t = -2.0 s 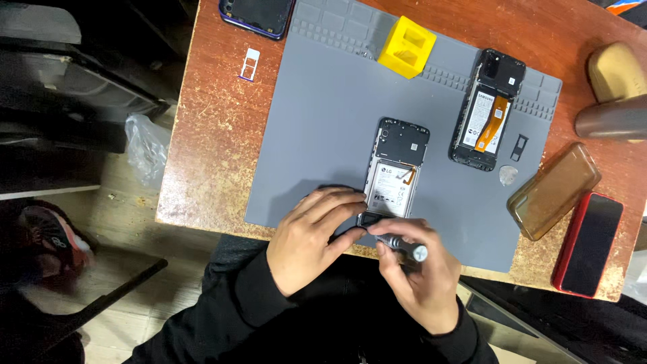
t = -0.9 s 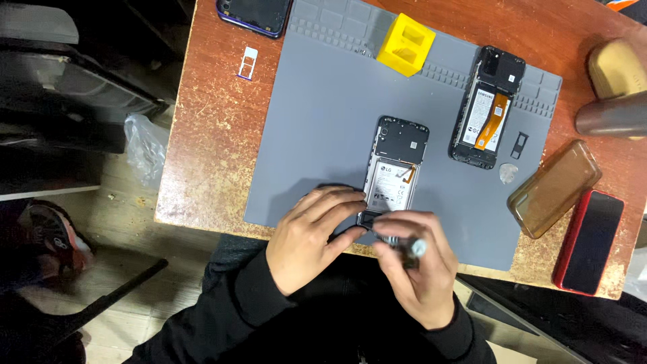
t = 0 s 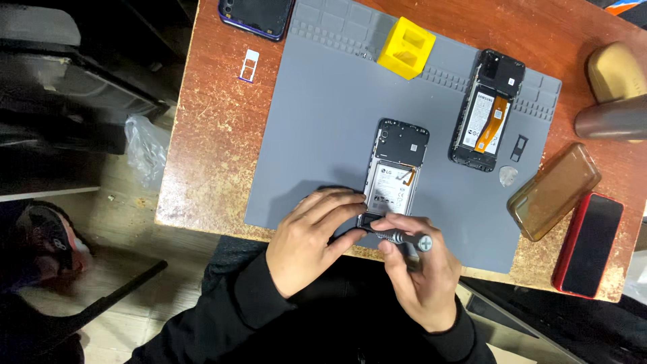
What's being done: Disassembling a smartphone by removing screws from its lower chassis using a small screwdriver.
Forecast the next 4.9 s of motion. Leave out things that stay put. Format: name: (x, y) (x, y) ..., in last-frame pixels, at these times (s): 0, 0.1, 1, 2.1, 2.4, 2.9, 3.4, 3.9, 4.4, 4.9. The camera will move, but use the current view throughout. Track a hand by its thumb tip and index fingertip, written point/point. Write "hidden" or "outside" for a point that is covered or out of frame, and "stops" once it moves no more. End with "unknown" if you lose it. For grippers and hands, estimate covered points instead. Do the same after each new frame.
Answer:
small precision screwdriver: (402, 238) (399, 243) (413, 239) (487, 241) (492, 240) (499, 245) (449, 239) (420, 228) (417, 228) (414, 228)
left hand: (365, 228)/(366, 208) (365, 228)/(364, 208) (364, 227)/(364, 208) (429, 231)/(424, 219) (444, 223)/(437, 221) (438, 221)/(434, 215) (378, 224)/(371, 203) (369, 225)/(361, 202) stops
right hand: (386, 240)/(394, 220) (384, 242)/(383, 225) (388, 236)/(393, 220) (472, 235)/(477, 226) (475, 233)/(481, 225) (481, 239)/(487, 232) (425, 233)/(431, 222) (396, 224)/(406, 217) (394, 224)/(403, 216) (388, 225)/(402, 218)

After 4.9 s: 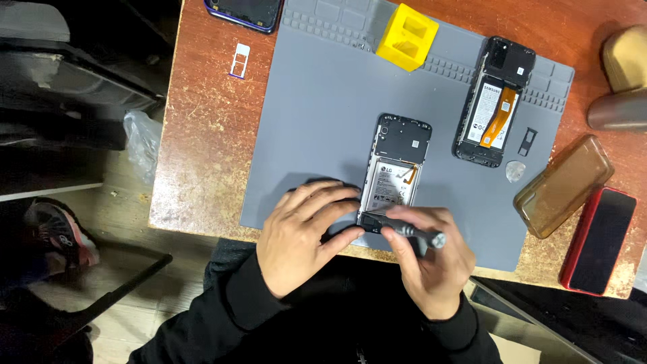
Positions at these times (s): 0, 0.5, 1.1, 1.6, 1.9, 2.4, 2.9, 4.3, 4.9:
small precision screwdriver: (412, 232) (403, 242) (407, 223) (404, 230) (401, 223) (403, 237) (404, 224) (452, 234) (443, 236)
right hand: (386, 228)/(400, 221) (373, 240)/(382, 224) (390, 228)/(402, 200) (383, 231)/(388, 219) (393, 227)/(398, 215) (370, 234)/(380, 217) (384, 227)/(399, 211) (426, 231)/(429, 220) (418, 231)/(425, 217)

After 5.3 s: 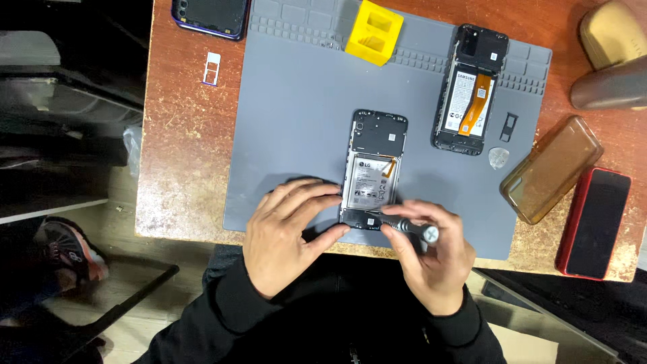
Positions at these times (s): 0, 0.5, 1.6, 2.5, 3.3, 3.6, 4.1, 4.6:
small precision screwdriver: (407, 226) (406, 228) (406, 228) (404, 222) (417, 216) (440, 223) (455, 228) (464, 227)
left hand: (349, 223)/(340, 199) (346, 222)/(339, 197) (347, 221)/(339, 199) (348, 222)/(339, 199) (348, 222)/(339, 199) (350, 222)/(341, 199) (397, 229)/(387, 212) (412, 210)/(408, 211)
right hand: (383, 226)/(411, 202) (382, 227)/(389, 212) (378, 228)/(388, 215) (392, 221)/(391, 210) (398, 224)/(405, 212) (420, 225)/(433, 213) (441, 229)/(452, 217) (447, 230)/(460, 218)

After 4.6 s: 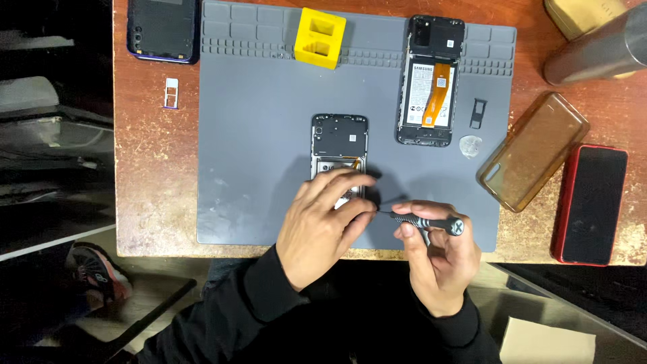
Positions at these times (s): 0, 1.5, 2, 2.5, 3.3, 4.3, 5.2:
small precision screwdriver: (425, 222) (390, 226) (389, 226) (379, 228) (380, 235) (377, 226) (401, 221)
left hand: (370, 210)/(368, 211) (329, 231)/(325, 216) (329, 231)/(325, 216) (329, 230)/(327, 215) (330, 231)/(326, 216) (331, 231)/(327, 216) (335, 232)/(330, 217)
right hand: (408, 227)/(420, 213) (373, 228)/(382, 217) (374, 229)/(381, 216) (365, 229)/(372, 219) (351, 240)/(361, 221) (365, 228)/(365, 213) (388, 227)/(399, 210)

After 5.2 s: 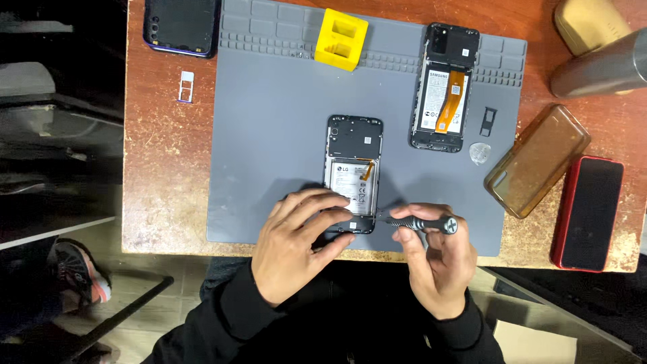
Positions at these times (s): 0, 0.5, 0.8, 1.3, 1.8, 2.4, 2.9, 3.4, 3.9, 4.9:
small precision screwdriver: (419, 223) (431, 227) (422, 227) (422, 230) (421, 231) (430, 235) (424, 243) (415, 248) (427, 248) (432, 242)
left hand: (352, 232)/(347, 217) (365, 229)/(356, 218) (365, 230)/(357, 218) (346, 234)/(336, 218) (340, 233)/(333, 216) (339, 234)/(336, 216) (341, 231)/(337, 231) (343, 229)/(332, 234) (338, 236)/(335, 229) (339, 230)/(333, 229)
right hand: (405, 229)/(417, 212) (418, 230)/(432, 218) (408, 232)/(421, 222) (407, 232)/(419, 222) (408, 233)/(422, 222) (415, 235)/(431, 233) (409, 241)/(424, 236) (400, 247)/(414, 242) (410, 246)/(424, 242) (417, 241)/(431, 239)

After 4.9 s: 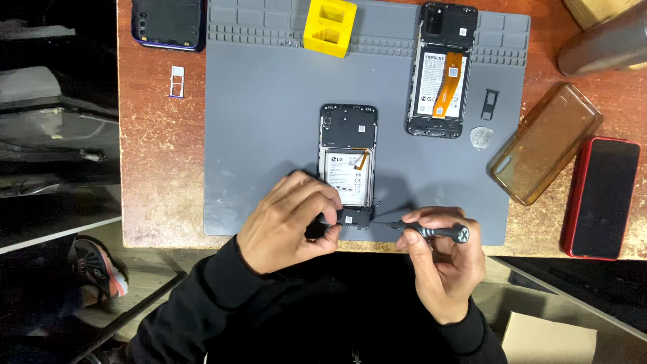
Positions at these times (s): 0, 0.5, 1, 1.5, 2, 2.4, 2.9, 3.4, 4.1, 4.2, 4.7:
small precision screwdriver: (429, 232) (424, 224) (387, 220) (384, 218) (385, 218) (391, 220) (385, 235) (355, 224) (343, 219) (339, 218) (345, 214)
left hand: (333, 221)/(326, 221) (328, 220)/(323, 217) (338, 226)/(317, 215) (321, 220)/(307, 208) (325, 222)/(325, 204) (323, 222)/(318, 204) (322, 218)/(309, 200) (319, 218)/(307, 199) stops
right hand: (413, 231)/(428, 228) (418, 230)/(410, 223) (363, 221)/(373, 217) (364, 218)/(371, 214) (363, 221)/(372, 210) (374, 220)/(378, 210) (377, 232)/(371, 214) (355, 223)/(356, 215) (335, 221)/(334, 201) stops

